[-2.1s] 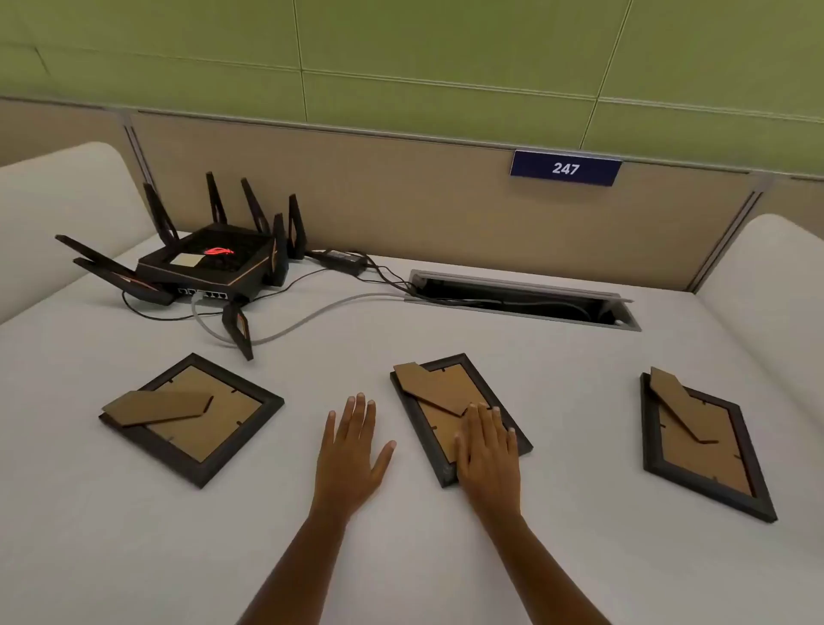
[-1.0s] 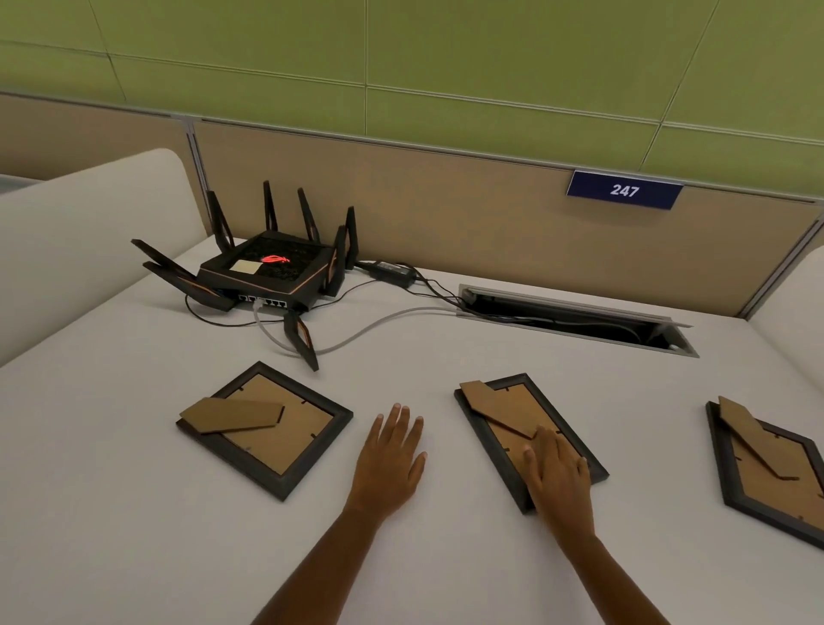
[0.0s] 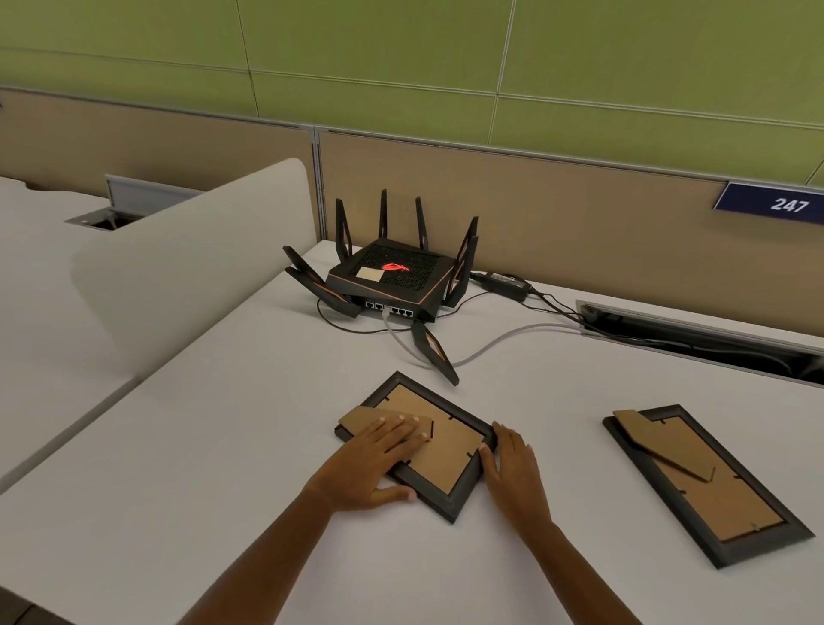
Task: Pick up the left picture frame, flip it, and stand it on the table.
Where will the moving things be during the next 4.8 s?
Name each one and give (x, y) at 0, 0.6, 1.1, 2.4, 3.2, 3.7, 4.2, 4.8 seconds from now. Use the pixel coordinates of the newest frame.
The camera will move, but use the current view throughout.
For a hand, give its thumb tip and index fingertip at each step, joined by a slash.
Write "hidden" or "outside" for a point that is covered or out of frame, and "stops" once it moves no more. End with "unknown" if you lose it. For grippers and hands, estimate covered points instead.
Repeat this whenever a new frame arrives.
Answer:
dark wooden frame with donut picture: (420, 445) (424, 439) (421, 424) (413, 367) (354, 349) (325, 326) stops
left hand: (417, 487)/(428, 427) (409, 464)/(406, 435) (405, 456)/(402, 416) (377, 354)/(384, 348) (286, 329)/(336, 335) (263, 305)/(305, 311) (260, 309)/(298, 312) (265, 315)/(302, 319)
right hand: (483, 444)/(495, 421) (493, 423)/(495, 449) (479, 408)/(478, 411) (453, 382)/(448, 386) (395, 362)/(387, 356) (356, 340)/(352, 330) stops

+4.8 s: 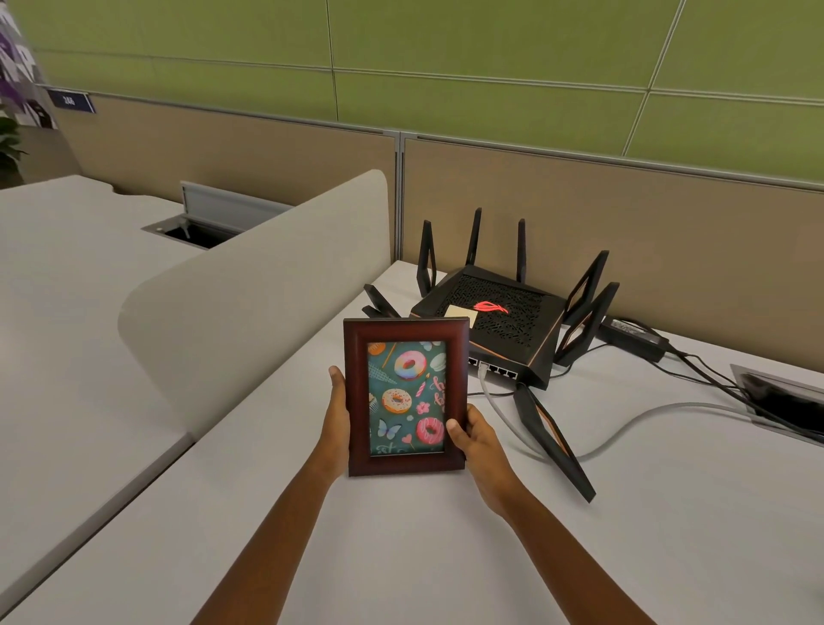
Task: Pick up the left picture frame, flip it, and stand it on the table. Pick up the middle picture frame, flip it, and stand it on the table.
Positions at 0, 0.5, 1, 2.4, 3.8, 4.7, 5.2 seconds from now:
dark wooden frame with donut picture: (407, 397) (444, 411) (484, 432) (473, 446) stops
dark wooden frame with flower picture: outside outside outside outside (811, 586) (659, 459) (646, 461)
left hand: (339, 374)/(384, 381) (372, 385)/(418, 394) (412, 401)/(461, 416) (767, 618)/(747, 537) outside (715, 516)/(725, 485) (680, 445)/(708, 447)
right hand: (447, 417)/(441, 402) (483, 437)/(477, 417) (529, 466)/(522, 441) outside outside outside (760, 526)/(734, 494)

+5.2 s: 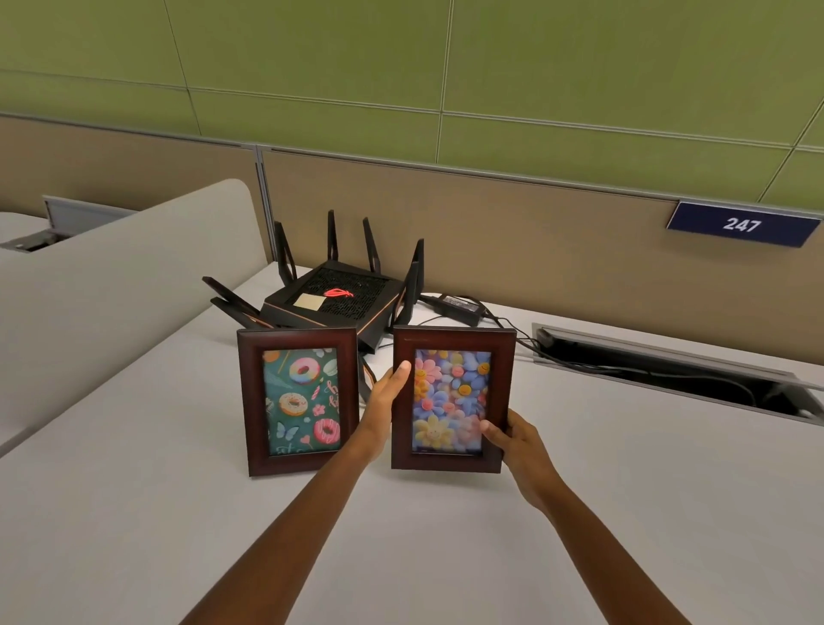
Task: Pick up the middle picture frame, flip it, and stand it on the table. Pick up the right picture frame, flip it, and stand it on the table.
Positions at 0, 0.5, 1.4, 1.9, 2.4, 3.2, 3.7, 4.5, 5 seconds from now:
dark wooden frame with birthday picture: outside outside outside outside outside outside outside (653, 437) (603, 431)
left hand: (412, 366)/(431, 366) (402, 367)/(423, 366) (533, 469)/(522, 414) (741, 592)/(708, 541) outside outside outside (583, 387)/(612, 436) (530, 382)/(566, 397)
right hand: (479, 419)/(476, 403) (470, 415)/(466, 402) (572, 490)/(577, 462) (820, 592)/outside outside outside outside (741, 462)/(736, 450) (664, 434)/(653, 424)

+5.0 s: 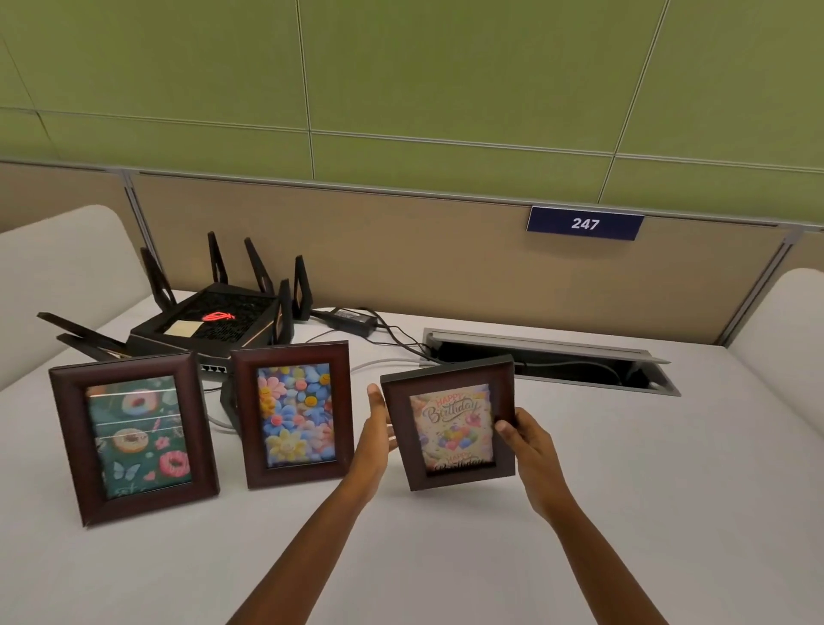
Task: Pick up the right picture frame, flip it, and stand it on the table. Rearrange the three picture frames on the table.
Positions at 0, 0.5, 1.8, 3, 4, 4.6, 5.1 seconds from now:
dark wooden frame with donut picture: (138, 436) (138, 436) (138, 436) (138, 436) (151, 444) (210, 474) (481, 481)
dark wooden frame with birthday picture: (452, 425) (439, 415) (425, 402) stops
left hand: (374, 387)/(415, 397) (368, 384)/(403, 384) (366, 411)/(382, 411) (170, 536)/(173, 512) (80, 451)/(105, 456) (135, 440)/(176, 439) (415, 428)/(441, 424)
right hand: (497, 421)/(488, 412) (476, 409)/(467, 399) (464, 430)/(468, 419) (285, 530)/(281, 511) (199, 476)/(212, 454) (281, 501)/(284, 469) (509, 491)/(499, 474)

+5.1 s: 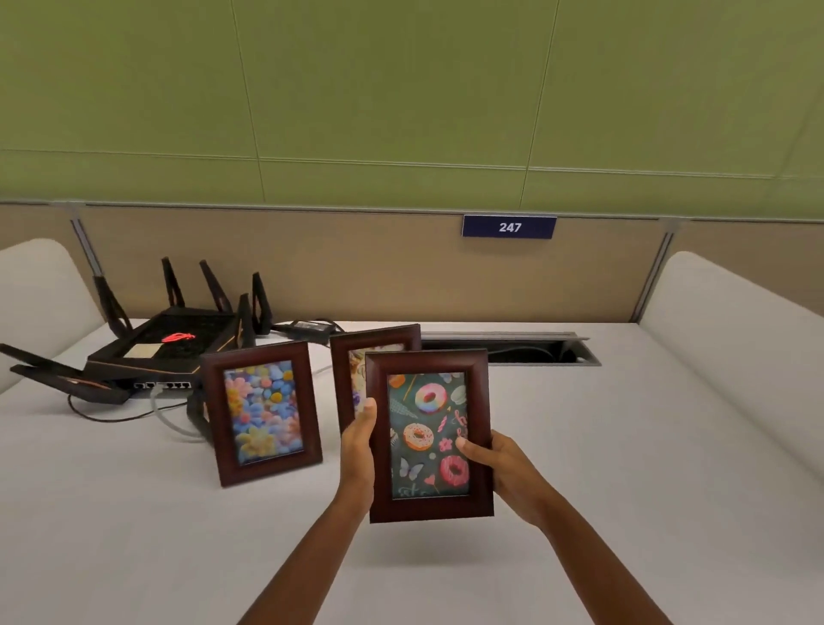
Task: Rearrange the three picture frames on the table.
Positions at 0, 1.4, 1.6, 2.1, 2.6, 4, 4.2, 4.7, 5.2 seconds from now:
dark wooden frame with donut picture: (429, 434) (638, 363) (639, 363) (642, 367) stops
left hand: (372, 401)/(394, 398) (599, 354)/(599, 356) (601, 354)/(599, 356) (604, 357)/(596, 356) (604, 388)/(596, 384) (465, 428)/(466, 409) (386, 426)/(377, 400) (222, 420)/(192, 402) (218, 416)/(220, 410)
right hand: (453, 440)/(444, 430) (652, 373)/(650, 363) (653, 374)/(650, 363) (656, 378)/(651, 369) (656, 392)/(654, 384) (515, 440)/(506, 419) (441, 438)/(433, 421) (317, 435)/(327, 404) (306, 439)/(318, 410)

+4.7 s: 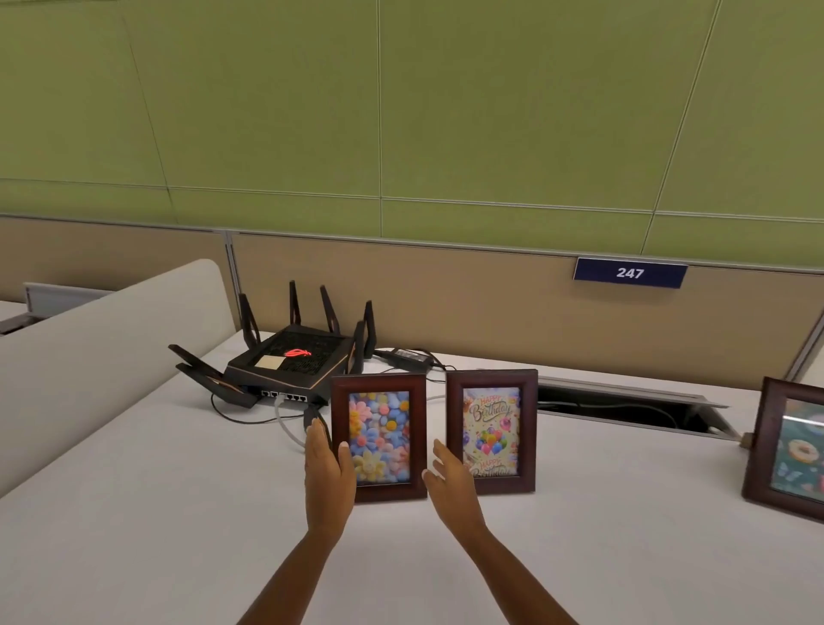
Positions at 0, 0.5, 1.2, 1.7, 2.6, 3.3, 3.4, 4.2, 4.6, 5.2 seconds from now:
dark wooden frame with flower picture: (379, 437) (376, 448) (450, 487) (618, 481) (572, 409) stops
dark wooden frame with birthday picture: (491, 432) (491, 432) (491, 432) (491, 432) (491, 432) (491, 432) (491, 432) (491, 432) (491, 432) (455, 452)
left hand: (343, 442)/(317, 420) (339, 437)/(338, 430) (403, 455)/(418, 451) (572, 448)/(564, 438) (560, 412)/(520, 393) (555, 414)/(516, 395) (557, 414)/(517, 397) (573, 468)/(567, 425) (473, 436)/(438, 415) (404, 420)/(425, 428)
right hand: (427, 471)/(435, 441) (415, 474)/(425, 445) (472, 490)/(470, 469) (642, 493)/(639, 470) (588, 414)/(587, 400) (577, 416)/(577, 405) (577, 417)/(578, 406) (607, 458)/(607, 441) (529, 457)/(537, 433) (503, 466)/(502, 453)

